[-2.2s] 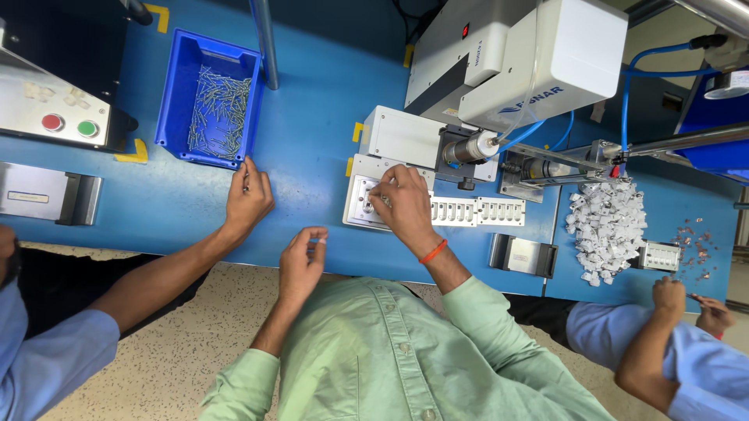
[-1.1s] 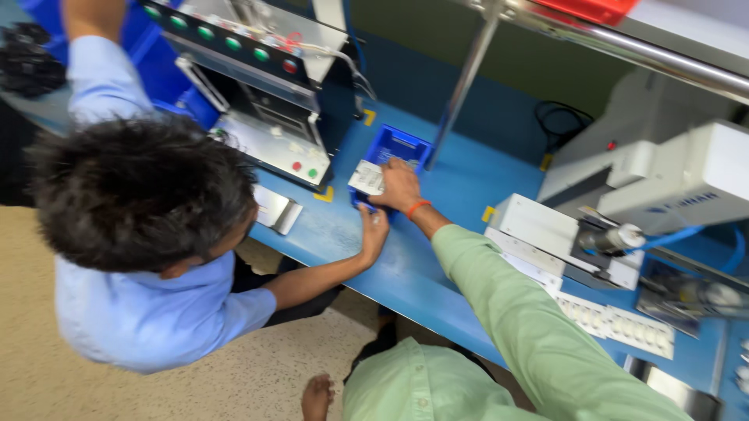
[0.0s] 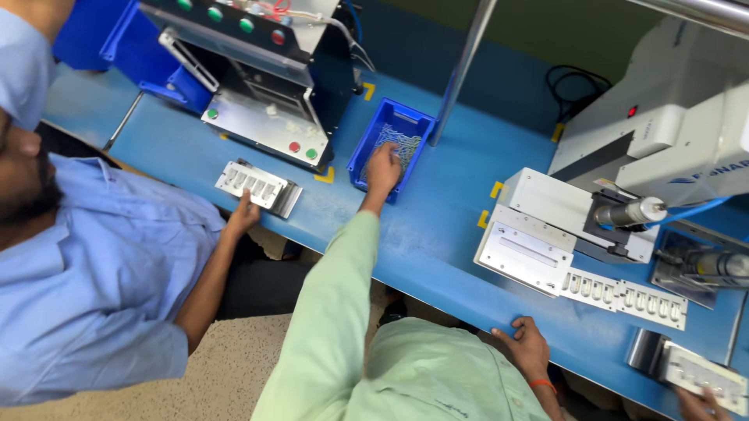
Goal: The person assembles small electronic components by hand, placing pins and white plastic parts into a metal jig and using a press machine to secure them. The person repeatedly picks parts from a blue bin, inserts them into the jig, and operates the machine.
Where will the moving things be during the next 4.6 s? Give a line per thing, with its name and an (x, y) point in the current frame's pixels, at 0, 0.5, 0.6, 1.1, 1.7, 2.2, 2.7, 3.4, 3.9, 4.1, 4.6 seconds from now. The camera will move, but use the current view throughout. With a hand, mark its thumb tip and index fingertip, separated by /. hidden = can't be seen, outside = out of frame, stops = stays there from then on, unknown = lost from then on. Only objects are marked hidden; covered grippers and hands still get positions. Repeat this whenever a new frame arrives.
metal jig with white parts: (705, 377) (705, 377) (705, 377) (705, 377) (705, 377) (705, 377) (653, 383) (508, 244) (520, 250) stops
handful of metal pins: (393, 153) (380, 170) (378, 172) (380, 168) (378, 170) hidden hidden hidden hidden hidden hidden
left hand: (400, 157)/(397, 144) (389, 163)/(389, 162) (387, 159)/(389, 158) (378, 152)/(383, 152) (371, 152)/(386, 151) (385, 155)/(389, 150) (368, 180)/(372, 180) (411, 288)/(418, 294) (426, 285)/(432, 292) (418, 288)/(425, 293) (404, 283)/(410, 289)
right hand: (492, 334)/(516, 330) (485, 332)/(508, 326) (484, 334)/(507, 328) (490, 339)/(512, 334) (498, 337)/(513, 332) (508, 348)/(514, 331) (654, 408)/(663, 362) (501, 262)/(512, 223) (545, 256)/(570, 233) (604, 213)/(622, 196) (617, 241)/(624, 230)

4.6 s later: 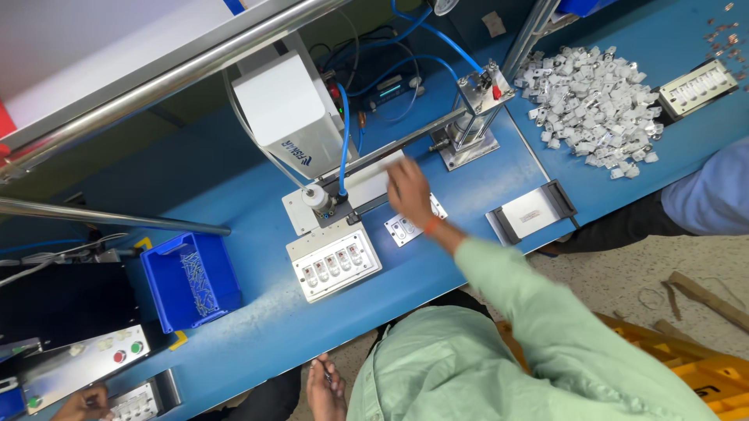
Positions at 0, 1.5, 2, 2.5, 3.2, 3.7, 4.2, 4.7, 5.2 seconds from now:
handful of metal pins: hidden (332, 326) (327, 337) (315, 345) (276, 349) (297, 379) (325, 358) (361, 332) (362, 344)
left hand: (314, 361)/(325, 356) (336, 328)/(343, 321) (331, 335)/(336, 327) (312, 334)/(325, 322) (261, 341)/(268, 333) (285, 362)/(293, 354) (326, 341)/(338, 341) (351, 309)/(363, 312) (352, 325)/(361, 321)
right hand: (393, 181)/(387, 171) (362, 327)/(355, 311) (328, 341)/(324, 329) (338, 321)/(335, 311) (342, 333)/(343, 329) (229, 356)/(224, 330) (317, 348)/(311, 339) (376, 310)/(372, 305) (362, 252)/(361, 245)

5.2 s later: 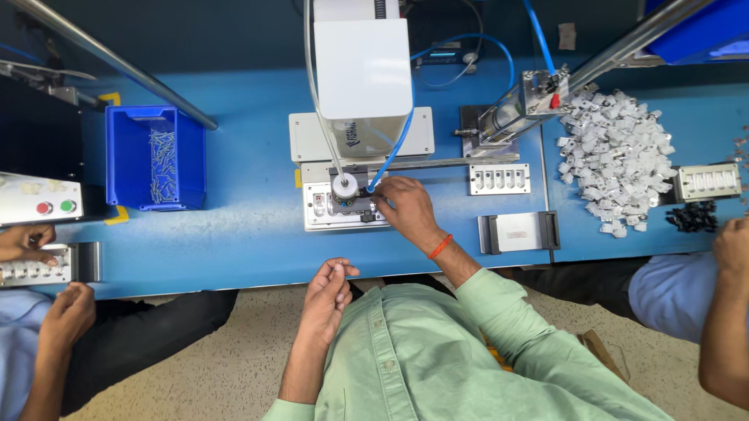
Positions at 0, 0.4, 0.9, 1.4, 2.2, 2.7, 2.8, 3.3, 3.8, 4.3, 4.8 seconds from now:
handful of metal pins: (341, 284) (330, 271) hidden hidden hidden hidden hidden hidden hidden (320, 273) (319, 254)
left hand: (339, 263)/(347, 263) (329, 254)/(339, 254) (343, 247)/(354, 247) (375, 248)/(383, 256) (331, 253)/(344, 255) (328, 253)/(340, 253) (326, 253)/(337, 254) (323, 254)/(335, 254) (321, 254)/(331, 255) (324, 275)/(327, 263) (330, 254)/(325, 243)
right hand: (377, 199)/(377, 193) (379, 206)/(381, 200) (380, 204)/(382, 198) (381, 247)/(376, 236) (375, 207)/(377, 198) (383, 215)/(388, 201) (388, 215)/(399, 203) (394, 212)/(401, 209) (409, 202)/(412, 199) (406, 197)/(403, 195) (369, 205)/(377, 194)

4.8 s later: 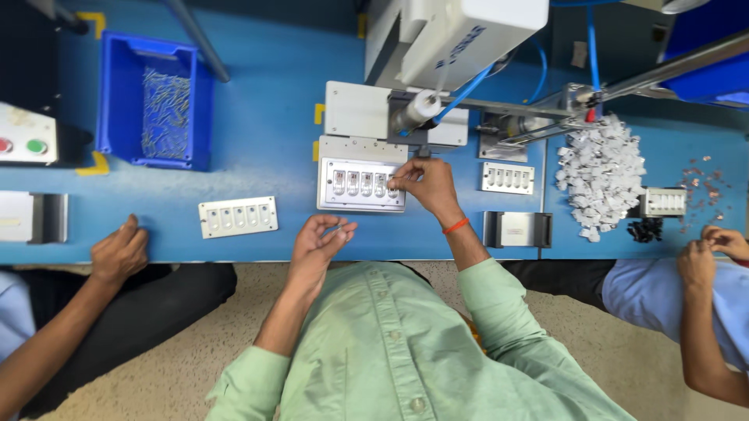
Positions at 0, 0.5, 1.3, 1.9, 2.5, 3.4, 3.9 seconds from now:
handful of metal pins: (331, 232) (344, 228) (346, 212) (330, 217) (334, 221) (328, 218) (324, 217)
left hand: (343, 233)/(338, 221) (348, 227)/(344, 212) (349, 213)/(343, 201) (328, 223)/(328, 208) (333, 217)/(331, 215) (280, 164)/(269, 163) (322, 215)/(326, 212)
right hand: (388, 187)/(398, 177) (359, 229)/(353, 217) (364, 206)/(361, 203) (367, 191)/(370, 183) (365, 195)/(366, 181) (363, 188)/(367, 179) (352, 218)/(350, 202)

